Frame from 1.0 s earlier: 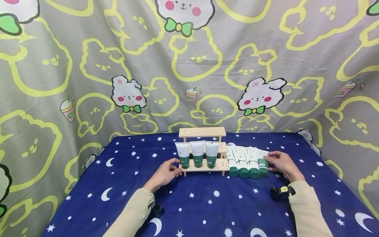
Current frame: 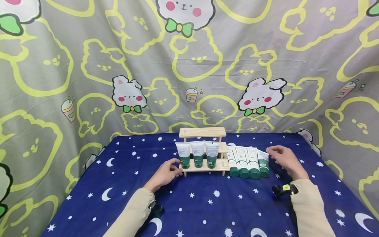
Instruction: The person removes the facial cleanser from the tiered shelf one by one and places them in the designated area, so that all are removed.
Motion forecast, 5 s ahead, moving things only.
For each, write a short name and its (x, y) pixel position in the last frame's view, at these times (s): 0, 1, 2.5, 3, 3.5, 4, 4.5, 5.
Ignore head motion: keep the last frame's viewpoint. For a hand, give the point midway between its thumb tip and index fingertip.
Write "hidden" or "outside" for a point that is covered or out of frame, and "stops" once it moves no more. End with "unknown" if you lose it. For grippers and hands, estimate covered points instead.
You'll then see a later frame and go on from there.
white and green cleanser tube: (211, 154) (211, 154) (211, 154) (211, 154) (221, 148) (238, 137) (260, 135) (277, 138)
right hand: (270, 150) (246, 140) (215, 155) (214, 153) (224, 146) (242, 135) (269, 133) (284, 137)

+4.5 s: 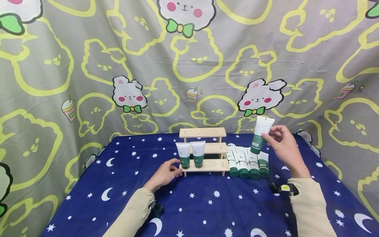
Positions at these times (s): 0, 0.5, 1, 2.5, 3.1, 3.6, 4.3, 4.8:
white and green cleanser tube: (261, 135) (277, 139) (275, 148) (273, 165) stops
right hand: (269, 133) (284, 137) (281, 146) (279, 161) (279, 162) (277, 147) (251, 131) (228, 135)

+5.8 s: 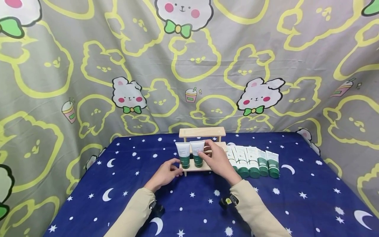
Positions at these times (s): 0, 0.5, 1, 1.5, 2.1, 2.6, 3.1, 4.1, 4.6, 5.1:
white and green cleanser tube: (198, 153) (198, 154) (204, 150) (218, 143) (240, 136) (264, 136) (281, 145) (284, 162) (283, 166) (283, 167)
right hand: (199, 150) (199, 151) (205, 146) (223, 139) (248, 131) (273, 128) (289, 137) (294, 156) (292, 162) (291, 160)

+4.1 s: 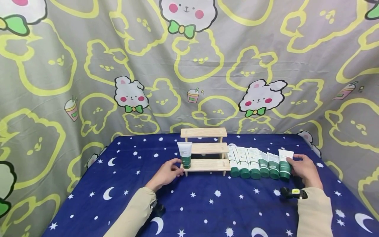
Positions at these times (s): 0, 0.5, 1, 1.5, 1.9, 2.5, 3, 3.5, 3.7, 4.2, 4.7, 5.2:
white and green cleanser tube: (185, 155) (185, 155) (185, 155) (185, 155) (185, 155) (185, 155) (185, 155) (185, 154) (186, 154) (193, 151) (218, 139) (253, 135)
right hand: (295, 158) (293, 163) (292, 162) (288, 141) (269, 130) (230, 131) (196, 143) (188, 151) (188, 153) (196, 148) (223, 135) (260, 129)

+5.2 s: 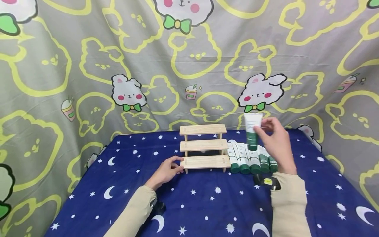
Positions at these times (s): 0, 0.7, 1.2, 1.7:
white and green cleanser tube: (253, 132) (299, 143) (300, 156) (297, 163)
right hand: (259, 126) (307, 137) (308, 151) (308, 157)

